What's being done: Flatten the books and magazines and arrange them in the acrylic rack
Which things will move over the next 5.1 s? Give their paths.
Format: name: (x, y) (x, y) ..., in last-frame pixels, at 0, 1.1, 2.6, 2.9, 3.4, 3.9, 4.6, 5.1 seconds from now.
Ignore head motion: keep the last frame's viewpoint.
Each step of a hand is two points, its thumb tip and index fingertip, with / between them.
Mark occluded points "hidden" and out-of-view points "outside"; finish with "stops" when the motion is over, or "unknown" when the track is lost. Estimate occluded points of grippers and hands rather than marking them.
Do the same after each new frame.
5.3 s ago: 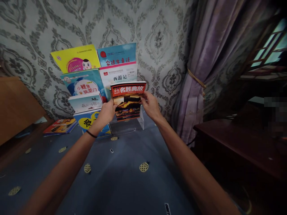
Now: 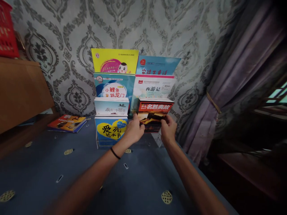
left hand: (142, 125)/(139, 115) (143, 125)/(137, 108) (115, 184)/(128, 172) (119, 176)/(127, 158) (141, 136)/(134, 121) (141, 133)/(139, 123) (144, 128)/(135, 112) (144, 123)/(135, 109)
right hand: (161, 121)/(159, 114) (162, 119)/(166, 110) (137, 107)/(138, 97) (150, 118)/(155, 106) (159, 124)/(162, 118) (158, 127)/(161, 118) (161, 119)/(168, 109) (164, 108)/(165, 102)

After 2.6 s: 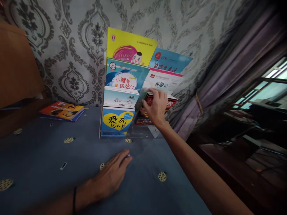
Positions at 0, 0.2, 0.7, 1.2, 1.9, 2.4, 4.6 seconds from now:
left hand: (121, 169)/(133, 159) (125, 163)/(132, 148) (145, 128)/(138, 114) (144, 125)/(142, 116) (148, 121)/(139, 106) (150, 117)/(141, 102) (150, 94)/(147, 97)
right hand: (145, 100)/(147, 91) (157, 112)/(165, 101) (161, 118)/(162, 113) (158, 121)/(161, 113) (164, 113)/(170, 105) (170, 104)/(170, 98) (176, 95)/(167, 98)

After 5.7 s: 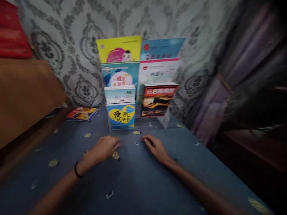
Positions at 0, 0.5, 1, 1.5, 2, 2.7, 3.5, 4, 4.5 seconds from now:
orange illustrated paperback: (82, 113) (82, 113) (81, 114) (81, 114) (81, 118) (80, 134) (82, 148) (78, 149) (84, 138)
left hand: (119, 145)/(120, 146) (85, 120)/(86, 116) (89, 122)/(88, 118) (90, 120)/(89, 117) (81, 129)/(83, 126) (76, 127)/(72, 126) (72, 136)/(73, 130) (74, 146)/(73, 141) (87, 156)/(82, 133)
right hand: (144, 140)/(140, 140) (121, 152)/(118, 154) (122, 153)/(117, 154) (123, 153)/(119, 155) (123, 153)/(118, 155) (122, 153)/(118, 156) (97, 159)/(93, 151) (90, 160)/(89, 149) (93, 150)/(91, 142)

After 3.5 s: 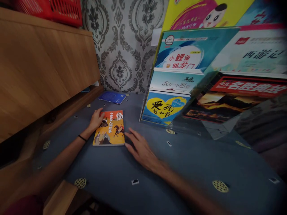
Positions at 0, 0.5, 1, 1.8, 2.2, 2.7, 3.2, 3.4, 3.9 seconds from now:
orange illustrated paperback: (110, 127) (110, 127) (120, 120) (123, 143) stops
left hand: (103, 113)/(104, 109) (106, 123)/(105, 118) (125, 140)/(120, 115) (106, 126)/(106, 129) (119, 105)/(119, 101) (121, 106)/(121, 104) (111, 120)/(115, 118) (111, 120)/(116, 117) (115, 121)/(117, 120)
right hand: (127, 144)/(124, 135) (120, 142)/(118, 131) (126, 134)/(123, 125) (136, 148)/(131, 144) (137, 149)/(131, 144) (137, 148)/(131, 143) (116, 137)/(112, 134) (108, 134)/(108, 127) (128, 130)/(127, 123)

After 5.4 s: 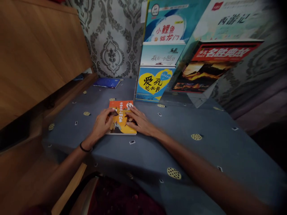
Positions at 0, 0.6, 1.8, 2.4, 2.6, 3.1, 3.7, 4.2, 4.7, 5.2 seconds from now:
orange illustrated paperback: (121, 117) (120, 117) (120, 117) (121, 118) (121, 118) (121, 118) (122, 118) (131, 120) (133, 121) (129, 122)
left hand: (112, 116)/(116, 113) (115, 118)/(114, 110) (114, 110)/(116, 106) (115, 112)/(116, 106) (114, 112)/(116, 106) (114, 111)/(116, 106) (115, 107)/(114, 104) (113, 112)/(112, 114) (115, 112)/(114, 115) (116, 112)/(115, 114)
right hand: (126, 123)/(125, 113) (125, 136)/(123, 116) (125, 130)/(123, 116) (117, 118)/(115, 110) (117, 113)/(117, 106) (125, 112)/(126, 104) (134, 133)/(130, 122) (141, 121)/(135, 117) (113, 122)/(117, 110) (142, 117)/(143, 109)

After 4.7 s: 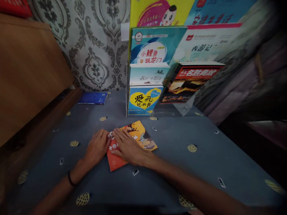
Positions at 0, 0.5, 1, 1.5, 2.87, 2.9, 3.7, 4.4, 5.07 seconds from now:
orange illustrated paperback: (130, 144) (126, 146) (125, 147) (125, 148) (127, 146) (127, 146) (132, 163) (137, 173) (116, 139)
left hand: (109, 137)/(109, 140) (110, 137)/(110, 139) (107, 145)/(104, 150) (123, 127)/(127, 122) (110, 144)/(115, 136) (111, 144)/(115, 136) (118, 177)/(118, 166) (115, 191)/(125, 175) (101, 138)/(100, 140)
right hand: (110, 151)/(111, 133) (139, 137)/(137, 127) (135, 131)/(129, 127) (130, 141)/(125, 132) (129, 171)/(117, 166) (128, 177)/(115, 173) outside/(127, 193) (155, 197)/(139, 192) (130, 131)/(132, 126)

